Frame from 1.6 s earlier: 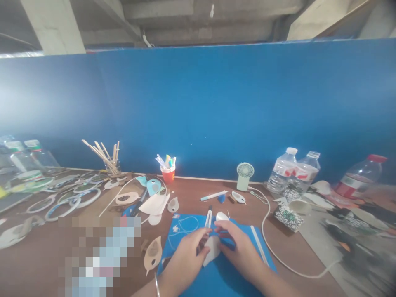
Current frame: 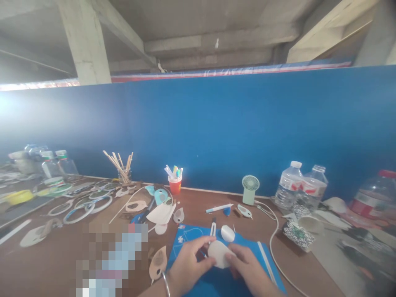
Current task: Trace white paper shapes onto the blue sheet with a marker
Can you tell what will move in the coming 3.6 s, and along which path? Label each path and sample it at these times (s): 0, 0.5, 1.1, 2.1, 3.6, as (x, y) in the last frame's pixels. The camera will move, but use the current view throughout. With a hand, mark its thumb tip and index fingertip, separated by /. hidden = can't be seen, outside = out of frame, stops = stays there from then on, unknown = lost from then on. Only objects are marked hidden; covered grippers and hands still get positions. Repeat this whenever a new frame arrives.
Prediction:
flat white leaf shape: (219, 254) (217, 256) (224, 256) (225, 261) (225, 261)
left hand: (215, 262)/(216, 240) (219, 273)/(216, 241) (208, 259)/(212, 236) (129, 234)/(144, 229) (126, 236)/(136, 216)
right hand: (225, 253)/(231, 268) (225, 252)/(229, 263) (232, 244)/(231, 249) (233, 246)/(230, 252) (233, 246)/(230, 252)

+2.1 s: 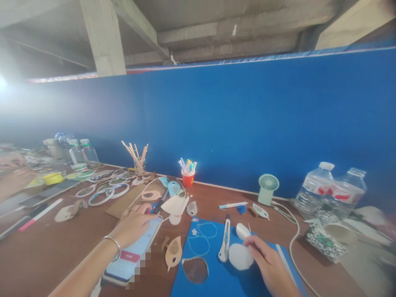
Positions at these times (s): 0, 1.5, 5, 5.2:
left hand: (146, 220)/(159, 217) (143, 221)/(151, 204) (181, 161)/(179, 159) (185, 165)/(184, 163)

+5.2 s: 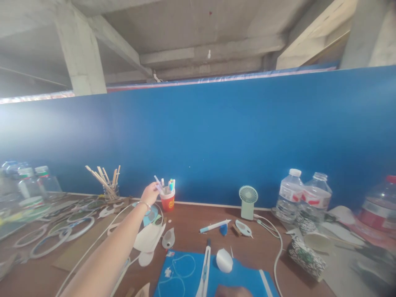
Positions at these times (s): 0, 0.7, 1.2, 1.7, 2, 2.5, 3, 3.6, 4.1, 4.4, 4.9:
flat white leaf shape: outside outside outside outside outside outside outside outside outside outside (221, 287)
white marker: (163, 184) (161, 177) (190, 239) (251, 288) (257, 295) outside outside outside (267, 296) (272, 293) (263, 292)
white utility knife: (204, 272) (204, 272) (204, 272) (204, 272) (204, 272) (204, 272) (207, 271) (195, 245) (191, 243) stops
left hand: (163, 187)/(162, 185) (158, 172)/(158, 167) (187, 215)/(185, 202) (228, 286)/(235, 294) (232, 292)/outside (217, 280)/outside (199, 288)/(197, 280) (183, 250)/(183, 251) (196, 288)/(193, 276) outside outside/(212, 295)

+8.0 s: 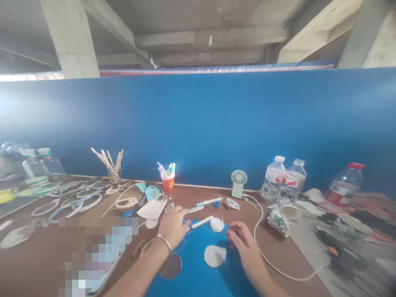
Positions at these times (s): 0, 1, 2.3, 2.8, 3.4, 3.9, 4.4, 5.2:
flat white leaf shape: (215, 256) (215, 256) (215, 256) (219, 250) (219, 250) (225, 236) (220, 231) (219, 230)
white utility knife: (192, 210) (237, 237) (245, 187) (241, 187) (250, 199) (241, 226) (236, 226) (235, 234)
left hand: (188, 220)/(190, 213) (227, 252)/(227, 246) (216, 244)/(220, 243) (222, 251)/(221, 243) (222, 260)/(225, 239) (226, 238)/(225, 228) (221, 234)/(219, 225) (220, 236)/(219, 223)
right hand: (231, 230)/(230, 229) (230, 235)/(222, 233) (237, 188)/(237, 188) (234, 188)/(234, 189) (246, 195)/(242, 196) (242, 233)/(234, 222) (243, 235)/(234, 224) (243, 243)/(235, 230)

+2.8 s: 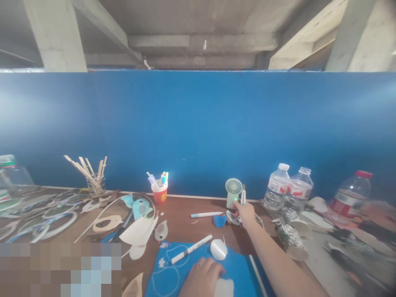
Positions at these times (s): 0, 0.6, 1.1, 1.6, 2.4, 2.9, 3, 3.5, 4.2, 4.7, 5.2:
flat white leaf shape: (224, 289) (224, 293) (233, 275) (225, 266) (224, 265) (224, 266) (224, 265) (222, 264) (222, 264) (225, 267) (223, 269)
white utility knife: (243, 199) (256, 217) (247, 258) (242, 260) (243, 275) (241, 276) (241, 275) stops
left hand: (228, 291)/(225, 277) outside/(231, 274) (235, 279)/(231, 261) (227, 271)/(223, 254) (226, 274)/(223, 253) (227, 274)/(223, 256) (227, 274)/(222, 256) (225, 276)/(223, 256) stops
right hand: (236, 200)/(235, 200) (252, 212)/(247, 212) (255, 268)/(242, 251) (254, 269)/(242, 252) (254, 281)/(243, 262) stops

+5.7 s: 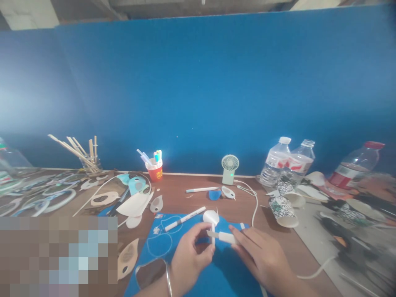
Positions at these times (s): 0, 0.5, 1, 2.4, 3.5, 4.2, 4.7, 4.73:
flat white leaf shape: (213, 237) (211, 236) (214, 237) (211, 236) (203, 231) stops
white utility knife: (227, 238) (229, 236) (228, 237) (232, 233) (242, 223) (227, 244) (223, 246) (223, 246)
left hand: (214, 245)/(214, 227) (211, 243)/(211, 224) (215, 248)/(215, 228) (211, 246)/(212, 225) (205, 228)/(204, 219) (200, 224)/(204, 215) (201, 225)/(206, 223) (201, 225)/(206, 224)
right hand: (238, 244)/(230, 229) (239, 243)/(232, 228) (238, 244)/(231, 229) (241, 239)/(234, 224) (240, 229)/(237, 229) (236, 249)/(230, 245) (232, 256)/(226, 245) (232, 255)/(226, 245)

